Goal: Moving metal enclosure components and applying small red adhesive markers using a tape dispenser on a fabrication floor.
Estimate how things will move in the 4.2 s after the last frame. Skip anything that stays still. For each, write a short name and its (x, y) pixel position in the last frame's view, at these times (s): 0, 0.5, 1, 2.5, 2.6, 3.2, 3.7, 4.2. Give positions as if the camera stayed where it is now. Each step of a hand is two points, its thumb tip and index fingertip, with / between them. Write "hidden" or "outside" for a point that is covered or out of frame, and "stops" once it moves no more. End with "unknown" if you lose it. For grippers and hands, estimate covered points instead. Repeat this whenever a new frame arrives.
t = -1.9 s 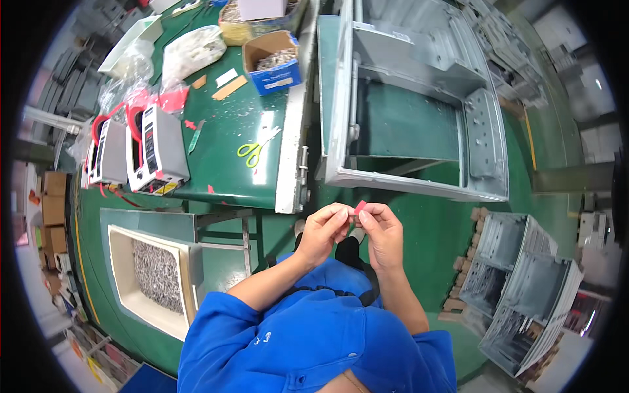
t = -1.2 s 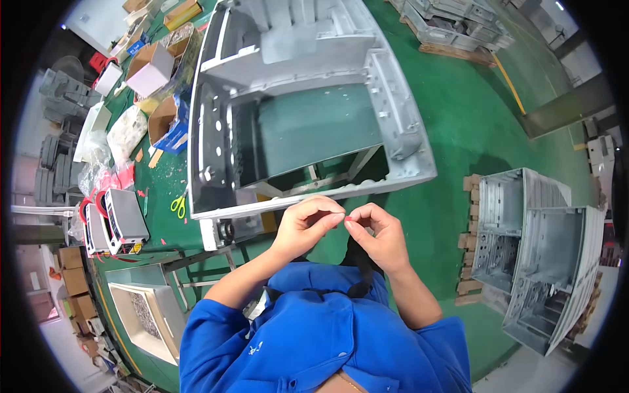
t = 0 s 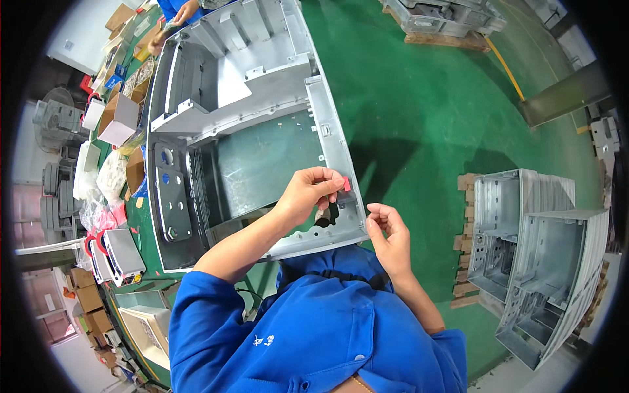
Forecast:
right hand: (369, 221)/(371, 208) (369, 220)/(368, 210) (369, 219)/(368, 209) (359, 198)/(363, 190) (360, 197)/(363, 189) (358, 195)/(363, 189) stops

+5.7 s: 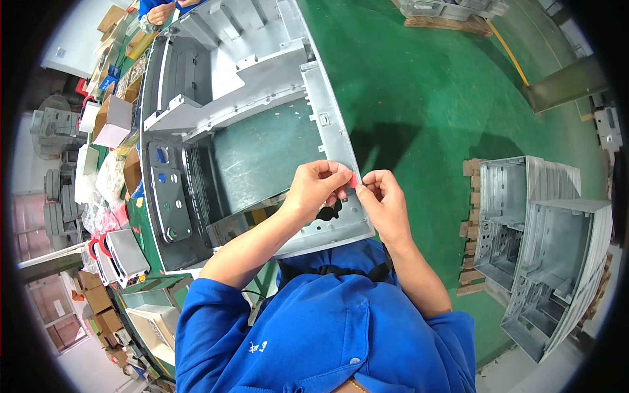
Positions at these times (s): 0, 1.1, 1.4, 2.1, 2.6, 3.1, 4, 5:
right hand: (358, 187)/(364, 182) (370, 192)/(371, 183) (370, 198)/(371, 188) (361, 185)/(365, 181) (361, 184)/(365, 180) (361, 185)/(366, 181) (360, 184)/(364, 180) (390, 204)/(388, 203)

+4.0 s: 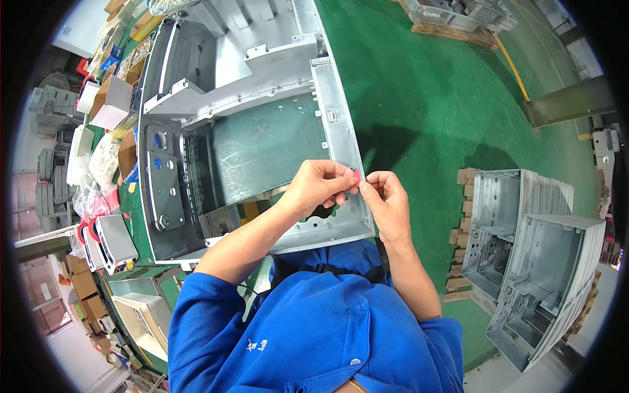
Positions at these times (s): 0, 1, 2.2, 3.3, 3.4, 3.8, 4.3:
left hand: (354, 179)/(354, 182) (354, 168)/(354, 177) (355, 181)/(353, 181) (359, 171)/(355, 173) (360, 172)/(356, 174) (345, 164)/(344, 164) (351, 172)/(352, 170)
right hand: (362, 184)/(367, 180) (388, 206)/(386, 204) (391, 220)/(389, 219) (392, 223)/(390, 223) (391, 223)/(390, 222) (390, 225)/(388, 225) (388, 226)/(386, 228)

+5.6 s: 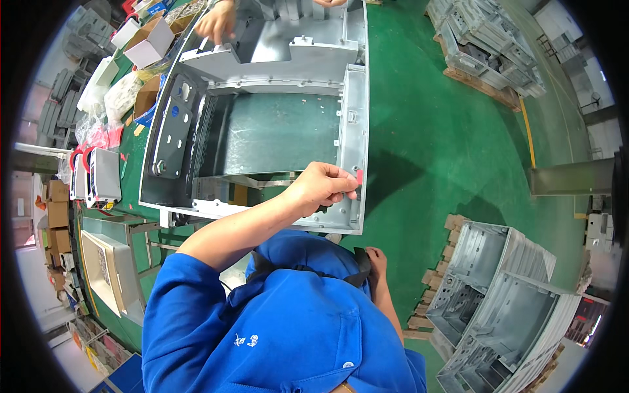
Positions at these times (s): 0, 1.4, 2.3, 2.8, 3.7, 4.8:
left hand: (356, 183)/(355, 187) (351, 181)/(350, 184) (358, 172)/(358, 177) (358, 174)/(355, 180) (351, 164)/(351, 172) (337, 183)/(335, 182)
right hand: (368, 248)/(367, 248) (367, 248)/(364, 248) (364, 249)/(363, 248) (372, 229)/(369, 228) (367, 188)/(370, 180) (369, 225)/(367, 222)

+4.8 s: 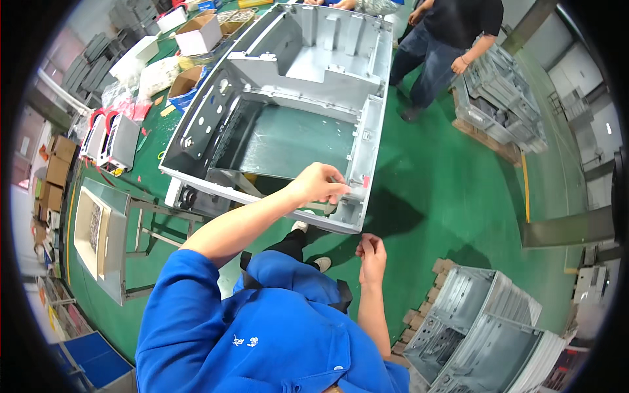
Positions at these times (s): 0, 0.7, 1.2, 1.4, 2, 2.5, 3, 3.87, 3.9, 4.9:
left hand: (346, 188)/(344, 188) (221, 199)/(218, 189) (140, 195)/(141, 192) (144, 199)/(145, 197) (173, 175)/(175, 170) (160, 171)/(164, 169) (136, 165)/(140, 164) (147, 165)/(147, 173) (147, 165)/(146, 173) (147, 157)/(152, 159)
right hand: (365, 239)/(363, 236) (336, 321)/(336, 320) (261, 248)/(262, 246) (224, 226)/(223, 222) (203, 184)/(199, 173) (202, 175)/(201, 168) (209, 171)/(211, 168) (225, 170)/(228, 169) stops

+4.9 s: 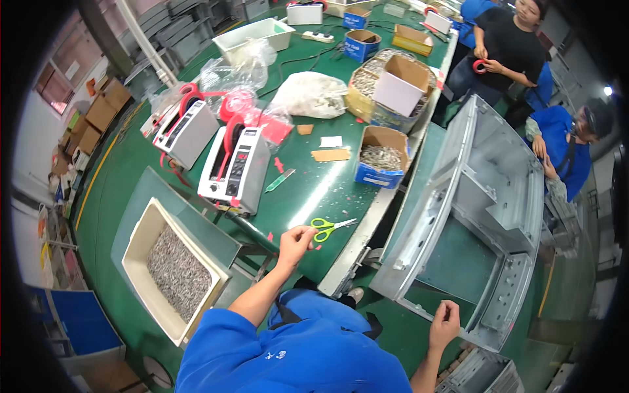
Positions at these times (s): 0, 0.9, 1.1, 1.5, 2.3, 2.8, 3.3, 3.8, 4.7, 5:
green-handled scissors: (330, 228) (330, 228) (330, 228) (330, 228) (386, 187) (434, 150) (472, 75) hidden hidden hidden
left hand: (313, 231)/(316, 232) (301, 169)/(297, 161) (297, 157)/(289, 147) (307, 153)/(305, 146) (404, 192)/(413, 185) (434, 158)/(438, 153) (401, 137)/(403, 129) (294, 141)/(288, 132) (286, 139)/(287, 140) (304, 154)/(304, 151)
right hand: (444, 305)/(444, 305) (446, 304)/(447, 304) (452, 311)/(450, 312) (451, 310)/(448, 310) (452, 308)/(449, 306) (453, 308)/(450, 307) (454, 309)/(450, 306) (454, 307)/(450, 306) (453, 310)/(448, 310) (467, 302)/(467, 300)

